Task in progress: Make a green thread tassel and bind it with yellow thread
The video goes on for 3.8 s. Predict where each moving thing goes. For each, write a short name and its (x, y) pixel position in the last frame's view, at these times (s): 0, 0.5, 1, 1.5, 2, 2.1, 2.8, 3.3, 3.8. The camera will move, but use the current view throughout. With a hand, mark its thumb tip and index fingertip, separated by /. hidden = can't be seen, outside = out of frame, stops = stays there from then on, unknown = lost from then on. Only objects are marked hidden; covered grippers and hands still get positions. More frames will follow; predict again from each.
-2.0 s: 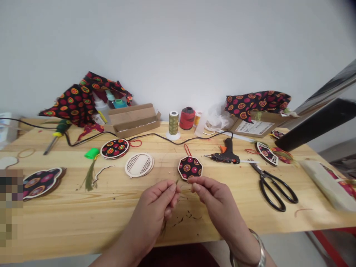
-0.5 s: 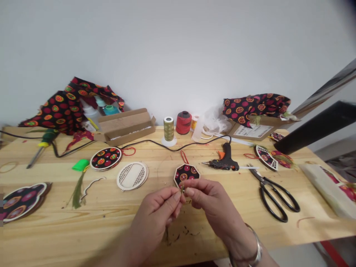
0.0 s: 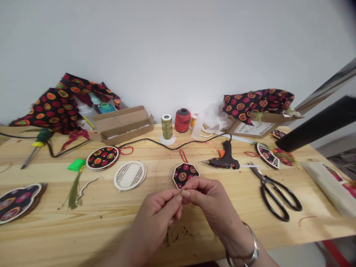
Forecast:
green thread tassel: (180, 196) (179, 205) (177, 205) (182, 204) (171, 203) (170, 207) (170, 227) (168, 230) (165, 230)
left hand: (183, 194)/(181, 215) (182, 201)/(184, 216) (179, 199)/(182, 216) (181, 205)/(184, 222) (158, 202)/(169, 193) (153, 199)/(160, 181) (172, 212)/(173, 220) (169, 204)/(171, 206) (166, 197)/(170, 205)
right hand: (180, 193)/(183, 193) (180, 192)/(184, 200) (179, 202)/(177, 200) (184, 198)/(187, 205) (188, 182)/(194, 191) (187, 180)/(193, 188) (179, 239)/(177, 249) outside outside

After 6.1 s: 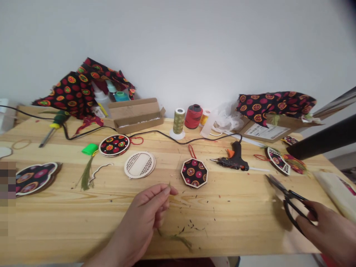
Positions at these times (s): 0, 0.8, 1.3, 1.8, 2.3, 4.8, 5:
green thread tassel: (167, 236) (167, 238) (166, 237) (159, 234) (168, 253) (122, 249) (141, 243)
black scissors: (291, 200) (251, 202) (198, 204) (236, 218) (281, 211) (296, 217) (296, 217)
left hand: (171, 187)/(175, 194) (173, 191)/(178, 199) (175, 191)/(179, 198) (164, 185)/(167, 191) (171, 198)/(174, 206) (129, 188)/(138, 191) (155, 186)/(162, 197)

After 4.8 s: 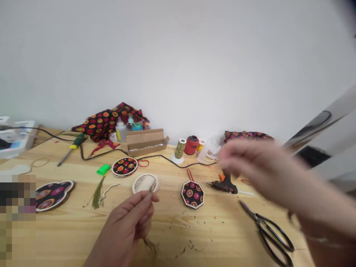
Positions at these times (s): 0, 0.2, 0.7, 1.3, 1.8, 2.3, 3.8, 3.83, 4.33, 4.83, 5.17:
green thread tassel: (149, 243) (162, 239) (185, 209) (187, 223) (174, 240) (187, 215) (189, 226) (189, 226) (192, 220) (193, 217) (186, 221)
left hand: (155, 196)/(157, 202) (172, 196)/(175, 207) (188, 204)/(193, 218) (190, 207)/(193, 219) (183, 207)/(185, 216) (188, 214)/(186, 235) (193, 219)/(192, 240) (193, 219)/(193, 240) (192, 216)/(197, 230) (196, 217)/(197, 232) (190, 210)/(192, 218)

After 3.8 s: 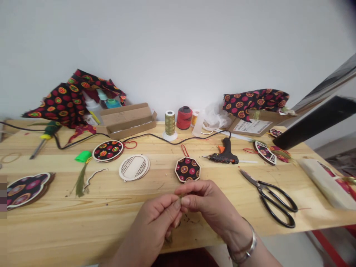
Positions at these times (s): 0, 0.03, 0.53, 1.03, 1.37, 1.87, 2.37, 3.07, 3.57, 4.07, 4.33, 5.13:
green thread tassel: (177, 208) (177, 208) (179, 202) (181, 198) (173, 203) (171, 207) (168, 191) (167, 183) (166, 183) (165, 185) (165, 189) (168, 187)
left hand: (182, 199)/(182, 220) (183, 199)/(183, 221) (180, 197)/(186, 212) (185, 198)/(186, 213) (177, 191)/(180, 199) (172, 189)/(171, 187) (164, 181)/(167, 172) (151, 176)/(150, 175) (148, 178)/(147, 176) (148, 176)/(147, 177) (156, 180)/(154, 184) (157, 186)/(156, 188)
right hand: (180, 203)/(177, 195) (180, 203)/(178, 196) (181, 193)/(187, 199) (181, 191)/(186, 198) (190, 179)/(182, 172) (187, 184)/(176, 167) (171, 196)/(161, 196) (190, 186)/(190, 195) (188, 186)/(191, 200) (192, 186)/(192, 198) (199, 177)/(188, 168) (188, 187)/(185, 190)

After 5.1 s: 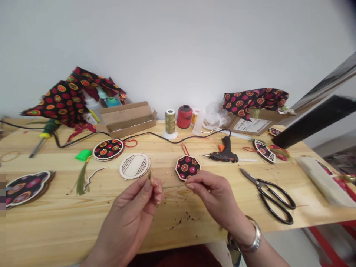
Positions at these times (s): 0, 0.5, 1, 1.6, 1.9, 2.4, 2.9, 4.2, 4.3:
green thread tassel: (169, 185) (173, 190) (182, 195) (182, 198) (183, 201) (172, 221) (172, 224) (169, 226) (170, 226)
black scissors: (268, 193) (268, 193) (268, 193) (268, 193) (268, 193) (268, 193) (264, 190) (212, 220) (210, 217)
left hand: (158, 183)/(157, 186) (152, 192)/(153, 193) (147, 183)/(148, 176) (183, 196)/(192, 193) (183, 196)/(188, 203) (176, 193)/(180, 199) (173, 191)/(175, 191) (176, 190)/(178, 192) (177, 191)/(180, 193)
right hand: (189, 184)/(185, 188) (201, 177)/(201, 185) (195, 192)/(190, 202) (190, 195)/(189, 207) (191, 191)/(189, 201) (237, 174)/(236, 171) (268, 195)/(265, 188) (215, 246)/(211, 239) (210, 244)/(208, 238)

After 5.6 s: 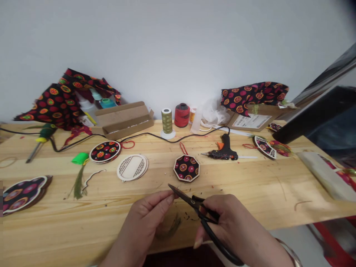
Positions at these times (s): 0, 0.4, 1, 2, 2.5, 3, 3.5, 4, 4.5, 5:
green thread tassel: (170, 230) (160, 226) (158, 227) (155, 233) (158, 235) (161, 232) stops
black scissors: (203, 214) (197, 245) (270, 202) (261, 195) stops
thin yellow thread piece: hidden (182, 190) (182, 190) (175, 196) (169, 185) (159, 199) (162, 202) stops
left hand: (176, 196)/(181, 193) (157, 183)/(159, 181) (156, 182)/(159, 181) (156, 187)/(161, 187) (155, 189)/(163, 190) (159, 188)/(163, 190) (159, 187)/(164, 188) (162, 188)/(162, 194) (162, 188)/(162, 192) (163, 189)/(160, 199)
right hand: (199, 229)/(201, 239) outside (264, 202)/(273, 209) (182, 195)/(179, 202) (176, 177)/(174, 181) (170, 202)/(164, 208) (172, 205)/(168, 214) stops

